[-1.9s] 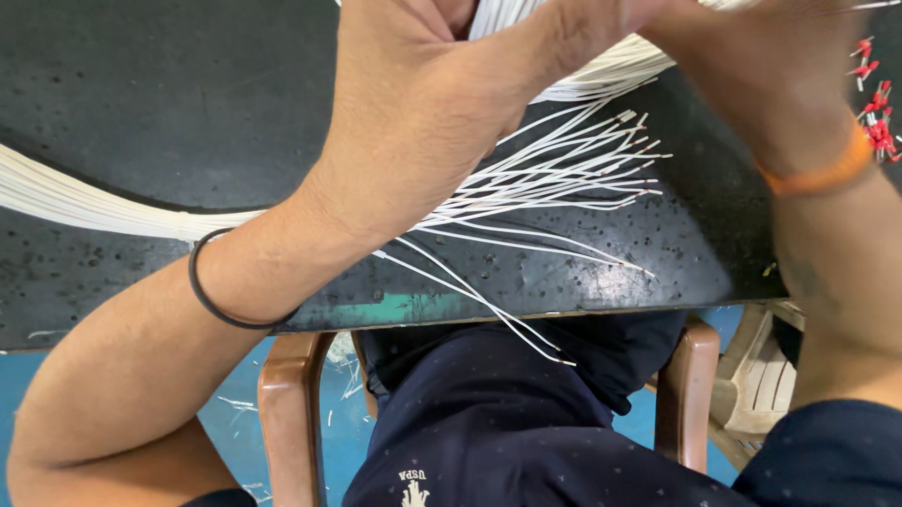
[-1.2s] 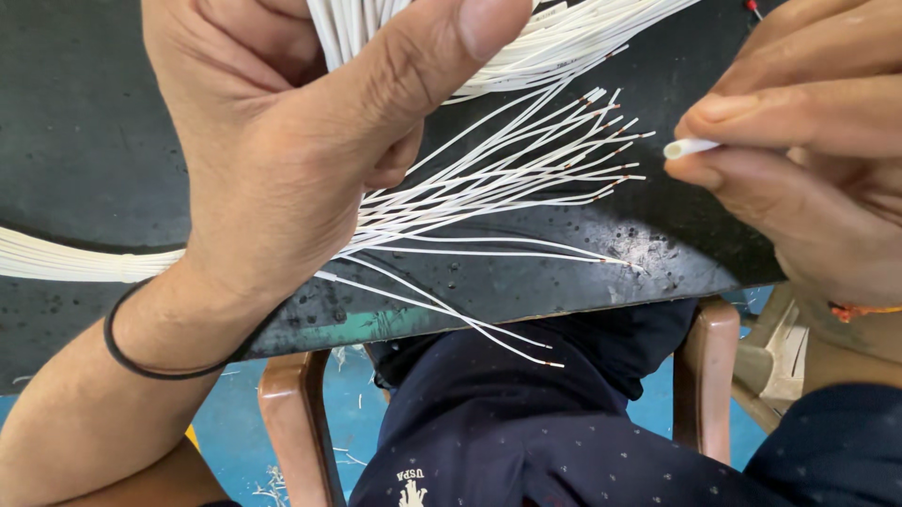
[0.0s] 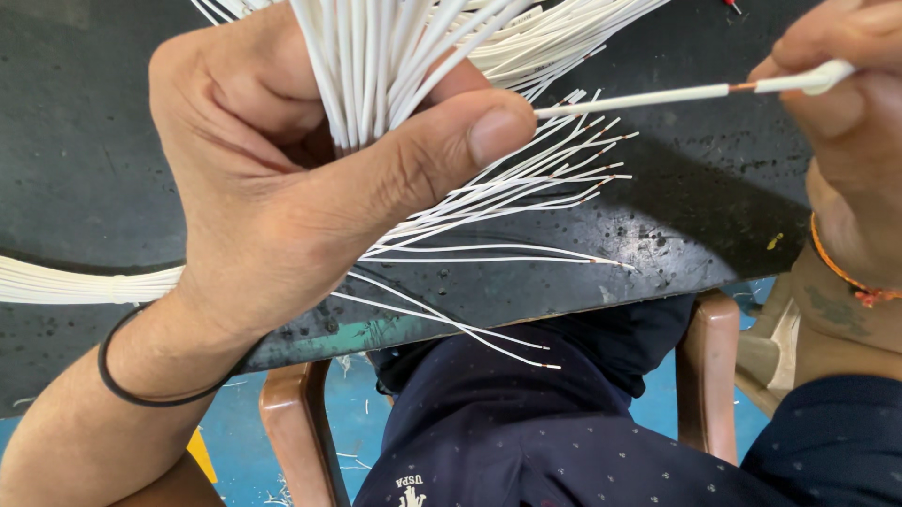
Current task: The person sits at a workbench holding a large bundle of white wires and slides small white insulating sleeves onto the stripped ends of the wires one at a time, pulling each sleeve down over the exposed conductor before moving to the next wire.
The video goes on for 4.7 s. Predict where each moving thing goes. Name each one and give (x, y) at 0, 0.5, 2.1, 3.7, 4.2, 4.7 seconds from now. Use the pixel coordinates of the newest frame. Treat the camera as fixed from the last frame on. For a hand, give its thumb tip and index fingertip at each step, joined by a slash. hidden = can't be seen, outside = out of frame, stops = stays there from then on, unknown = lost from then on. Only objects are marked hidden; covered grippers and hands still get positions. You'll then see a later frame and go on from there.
bundle of white wires: (369, 68) (376, 75) (447, 80) hidden hidden (527, 57)
small white sleeve: (829, 76) (838, 92) (617, 120) hidden hidden hidden
single white wire: (669, 97) (672, 106) (691, 129) (591, 313) (636, 186) (535, 150)
left hand: (493, 124)/(472, 116) (499, 128)/(470, 127) (522, 138)/(522, 139) unknown
right hand: (812, 87)/(794, 85) (820, 107)/(805, 102) (675, 165)/(695, 95) (840, 357)/(799, 277) outside/(886, 176) (847, 10)/(809, 7)

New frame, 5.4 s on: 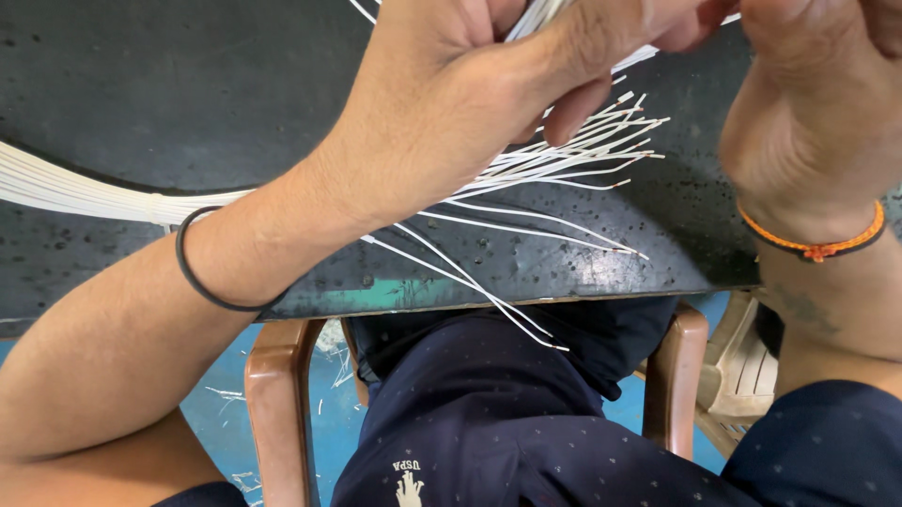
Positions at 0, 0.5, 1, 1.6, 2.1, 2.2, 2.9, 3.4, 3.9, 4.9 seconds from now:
bundle of white wires: (538, 17) (589, 55) (604, 44) outside (499, 5) (514, 9) (550, 29) (554, 28) (564, 37) (582, 31)
small white sleeve: hidden hidden hidden (728, 106) (744, 106) (767, 107) (840, 101) (835, 109) (766, 112) (711, 73)
single white wire: (730, 18) hidden hidden hidden hidden hidden (722, 93) (708, 104) (695, 109) (749, 83)
left hand: (643, 8)/(646, 66) outside/(561, 45) outside/(568, 45) (555, 11)/(580, 36) (603, 26)/(587, 60) (611, 28)/(587, 63) (621, 89)/(596, 98) (625, 87)/(596, 100) (629, 96)/(604, 105) (631, 78)/(615, 117)

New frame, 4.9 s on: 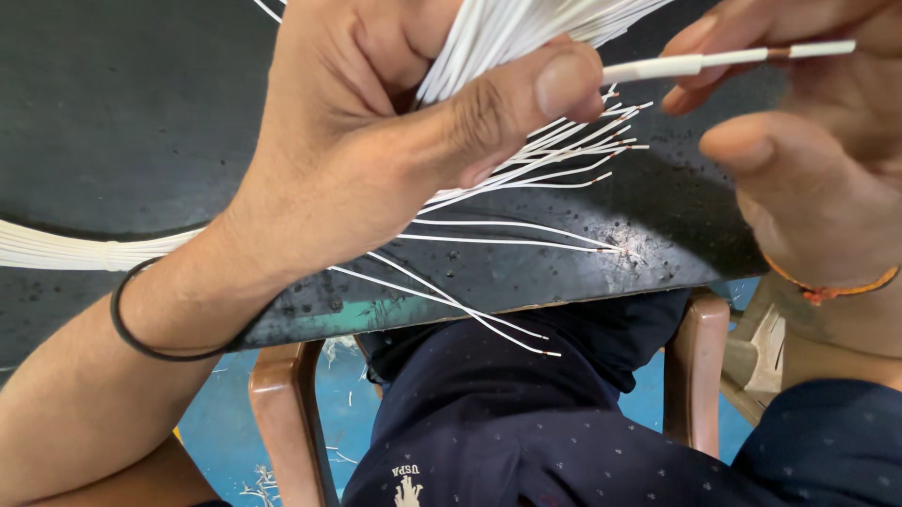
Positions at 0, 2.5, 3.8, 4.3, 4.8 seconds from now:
bundle of white wires: (496, 35) hidden (526, 37) (560, 47) (526, 64)
single white wire: (730, 58) (598, 172) hidden hidden hidden
right hand: (699, 140)/(732, 75) (781, 191)/(812, 133) (792, 67)/(775, 23) outside unknown

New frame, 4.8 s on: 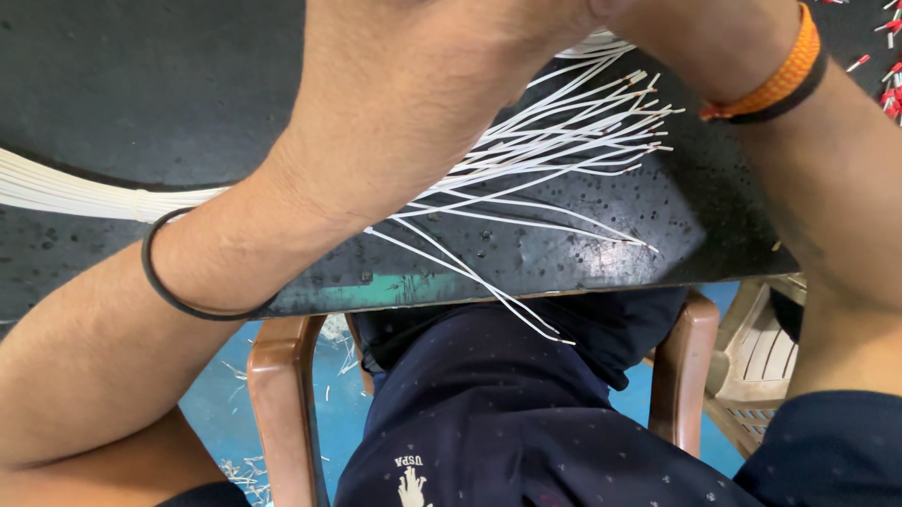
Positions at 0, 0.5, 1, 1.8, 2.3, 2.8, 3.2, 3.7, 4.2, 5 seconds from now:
bundle of white wires: (595, 45) (632, 20) (623, 9) (611, 20) (605, 27) (614, 28) (618, 30) outside (528, 5) outside
small white sleeve: hidden hidden (722, 122) (709, 102) (753, 108) (771, 126) (766, 131) (855, 112) hidden hidden
single white wire: hidden hidden hidden hidden hidden hidden hidden hidden (834, 98) (763, 52)
left hand: (574, 21)/(577, 39) (565, 3)/(566, 43) outside/(525, 29) outside/(529, 25) outside/(530, 23) (519, 12)/(531, 49) (529, 24)/(525, 62) outside/(546, 35) (619, 85)/(600, 65) (621, 45)/(590, 57)

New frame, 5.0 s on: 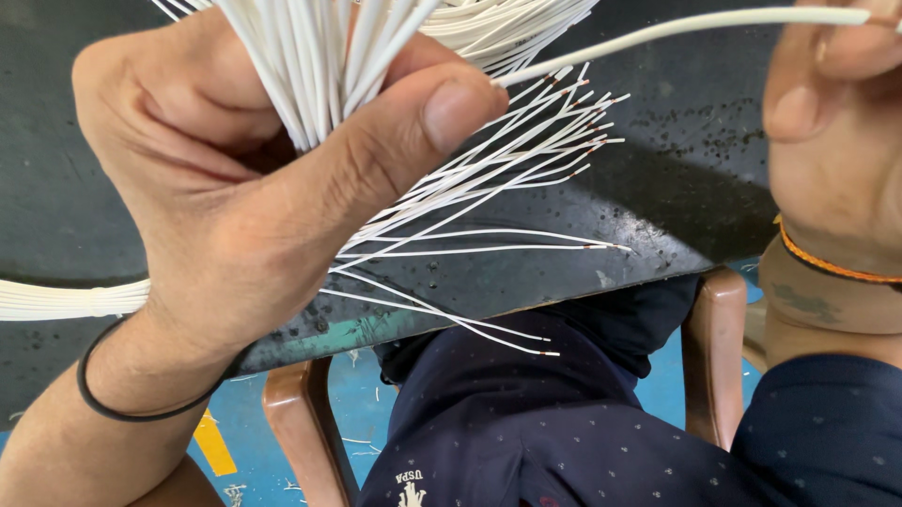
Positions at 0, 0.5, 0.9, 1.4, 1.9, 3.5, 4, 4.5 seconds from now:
bundle of white wires: (321, 63) (318, 58) (316, 52) (337, 71) (375, 78) hidden hidden hidden
small white sleeve: hidden (889, 41) (890, 23) outside (823, 11) hidden hidden hidden
single white wire: (684, 25) (677, 20) (675, 10) (618, 51) (654, 83) (502, 335) (559, 290) (681, 93)
left hand: (456, 92)/(435, 105) (449, 86)/(429, 85) (440, 80)/(434, 75) (461, 139)/(455, 111) (483, 150)/(474, 128) unknown
right hand: (807, 76)/(816, 61) (805, 85)/(817, 66) (805, 92)/(823, 68) (764, 80)/(784, 47) (759, 92)/(777, 50) (776, 486)/(761, 484) (861, 440)/(828, 397) (871, 75)/(821, 94)

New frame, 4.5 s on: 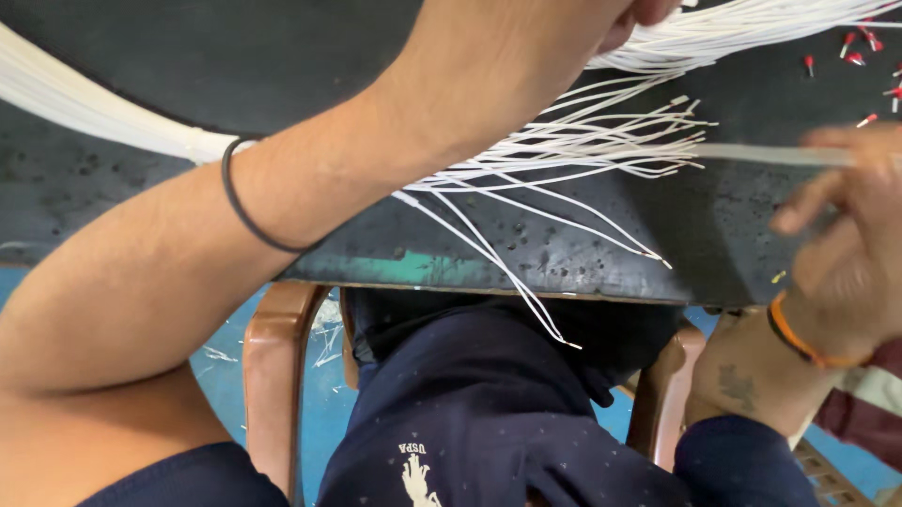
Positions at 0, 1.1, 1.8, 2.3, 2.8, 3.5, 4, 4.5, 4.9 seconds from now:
bundle of white wires: hidden (685, 8) (725, 31) (703, 30) (680, 43) (699, 45) outside outside (630, 3)
small white sleeve: hidden hidden hidden (742, 92) (719, 137) (757, 125) (787, 127) (815, 129) (839, 131)
single white wire: (747, 154) (680, 111) stops
single white wire: hidden (847, 36) hidden hidden hidden hidden (789, 111) (787, 118) (777, 111)
right hand: (875, 186)/(829, 193) (879, 65)/(856, 61) (692, 18)/(690, 20) (766, 105)/(770, 84) (734, 147)/(738, 98) (791, 142)/(767, 147) (856, 170)/(818, 174) (860, 180)/(822, 178) (874, 171)/(829, 166)

